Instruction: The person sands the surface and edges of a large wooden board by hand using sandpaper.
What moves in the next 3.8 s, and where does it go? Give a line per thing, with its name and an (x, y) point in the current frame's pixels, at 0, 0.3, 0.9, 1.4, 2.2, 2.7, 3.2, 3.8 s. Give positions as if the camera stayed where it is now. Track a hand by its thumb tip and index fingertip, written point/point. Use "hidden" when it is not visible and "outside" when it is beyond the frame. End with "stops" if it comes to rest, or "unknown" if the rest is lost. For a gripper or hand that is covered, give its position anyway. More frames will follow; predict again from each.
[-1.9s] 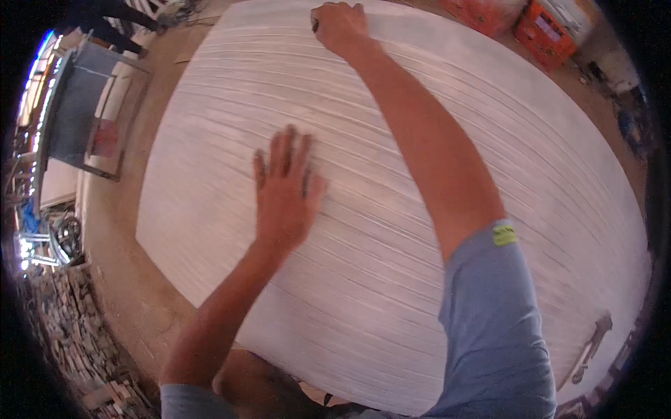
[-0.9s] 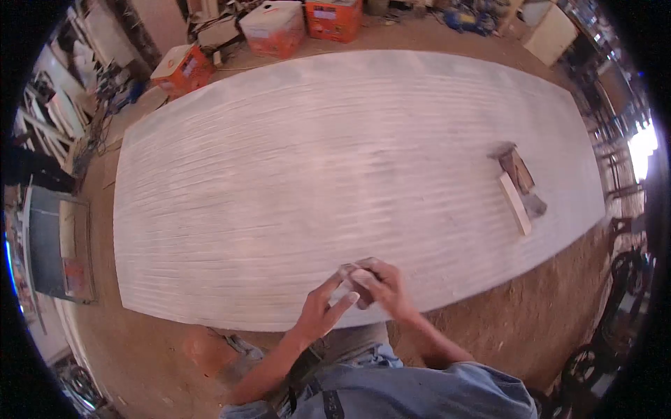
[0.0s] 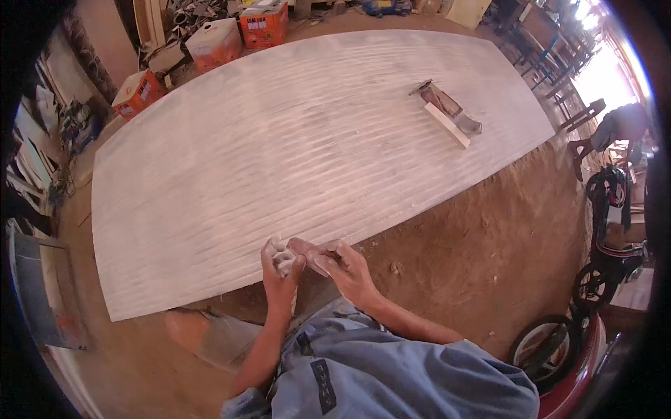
small folded piece of sandpaper: (307, 253) (323, 249) (398, 211) (387, 215) (431, 191) (323, 235) (345, 242) (273, 264)
left hand: (298, 255)/(280, 243) (318, 260)/(317, 254) (318, 266)/(317, 255) (293, 277)/(294, 267) (235, 304)/(233, 294) (253, 317)/(252, 306) (265, 305)/(264, 293) (265, 319)/(263, 308)
right hand: (322, 258)/(318, 253) (325, 240)/(323, 232) (391, 215)/(383, 208) (398, 223)/(384, 215) (435, 200)/(426, 188) (332, 243)/(321, 236) (353, 249)/(347, 242) (283, 275)/(275, 267)

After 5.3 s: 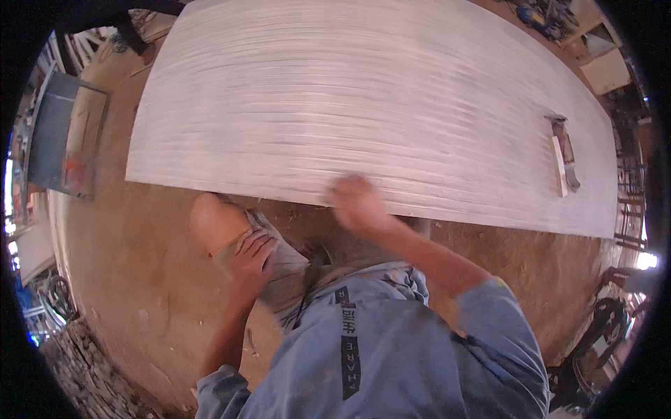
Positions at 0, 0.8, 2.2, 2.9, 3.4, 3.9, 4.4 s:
small folded piece of sandpaper: (329, 195) (427, 197) (436, 194) (379, 173) (441, 189) (544, 207) (518, 192)
right hand: (337, 207)/(331, 197) (431, 212)/(422, 195) (443, 204)/(436, 193) (392, 188)/(378, 175) (447, 198)/(440, 190) (542, 214)/(541, 203) (522, 196)/(520, 190)

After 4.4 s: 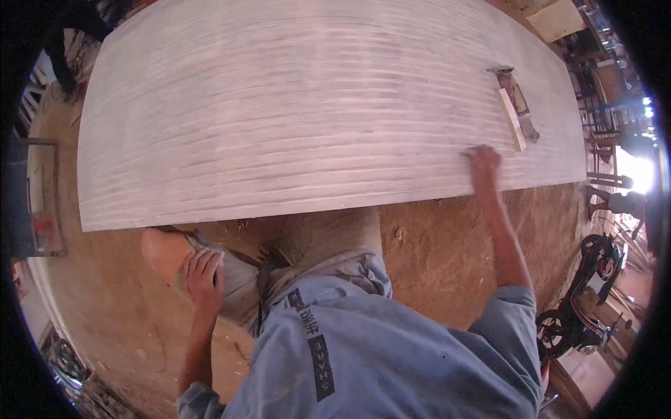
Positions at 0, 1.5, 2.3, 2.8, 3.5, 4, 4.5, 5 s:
small folded piece of sandpaper: (468, 155) (463, 155) (490, 147) (269, 134) (258, 125) (482, 129) (191, 136) (428, 113)
right hand: (473, 158)/(469, 152) (461, 161)/(460, 153) (485, 150)/(487, 144) (282, 139)/(271, 135) (271, 130)/(256, 123) (480, 133)/(478, 128) (200, 140)/(196, 134) (432, 119)/(430, 110)

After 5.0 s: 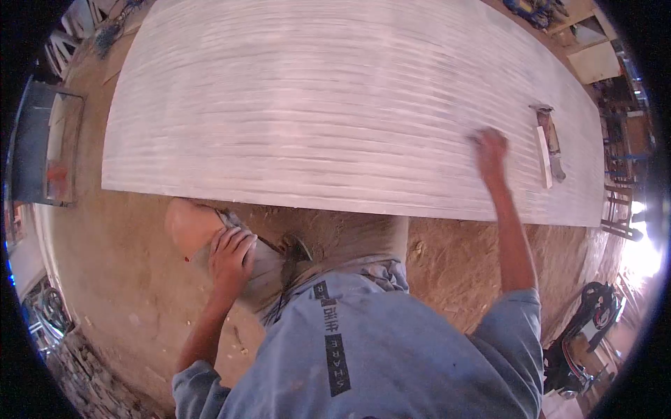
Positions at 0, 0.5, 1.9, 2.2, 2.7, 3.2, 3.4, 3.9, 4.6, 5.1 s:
small folded piece of sandpaper: (473, 138) (384, 116) (388, 111) (522, 147) (353, 104) (401, 114) (254, 95) (455, 161) (292, 158) (488, 189)
left hand: (251, 246)/(252, 237) (254, 247)/(254, 236) (254, 246)/(254, 237) (253, 246)/(252, 237) (252, 246)/(252, 236) (253, 245)/(252, 236) (252, 246)/(252, 236) (370, 213)/(370, 188) (295, 161)/(289, 152) (485, 190)/(479, 184)
right hand: (476, 144)/(475, 135) (389, 121)/(383, 114) (403, 119)/(395, 114) (524, 152)/(524, 143) (369, 108)/(359, 105) (405, 118)/(401, 114) (266, 99)/(259, 99) (443, 154)/(443, 143) (528, 190)/(536, 187) (526, 190)/(535, 189)

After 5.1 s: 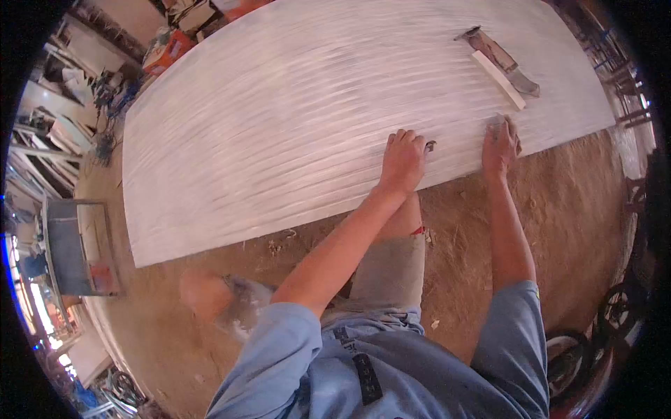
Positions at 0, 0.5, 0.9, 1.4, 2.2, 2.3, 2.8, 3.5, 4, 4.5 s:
small folded piece of sandpaper: (429, 147) (317, 207) (259, 226) (285, 221) (264, 223) (261, 227) (302, 212) (199, 249) (202, 249) (260, 230)
left hand: (424, 149)/(416, 147) (322, 209)/(322, 202) (280, 226)/(274, 220) (297, 223)/(294, 219) (276, 223)/(272, 219) (272, 229)/(268, 225) (296, 221)/(307, 206) (211, 254)/(204, 237) (212, 258)/(204, 241) (263, 251)/(261, 227)

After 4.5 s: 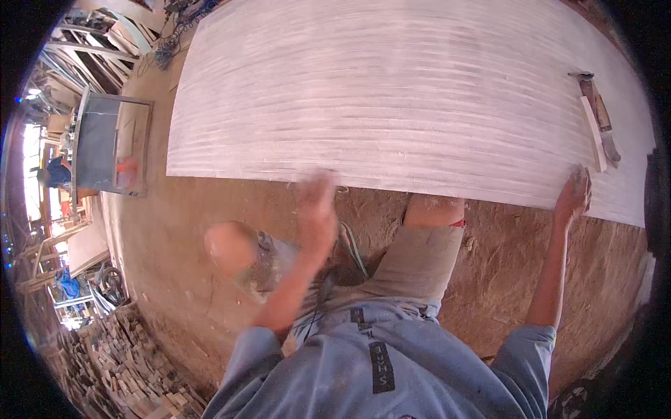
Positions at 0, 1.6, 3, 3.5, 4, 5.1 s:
small folded piece of sandpaper: (327, 178) (234, 187) hidden hidden (325, 176) (181, 181)
left hand: (322, 201)/(330, 176) (238, 178)/(235, 172) unknown

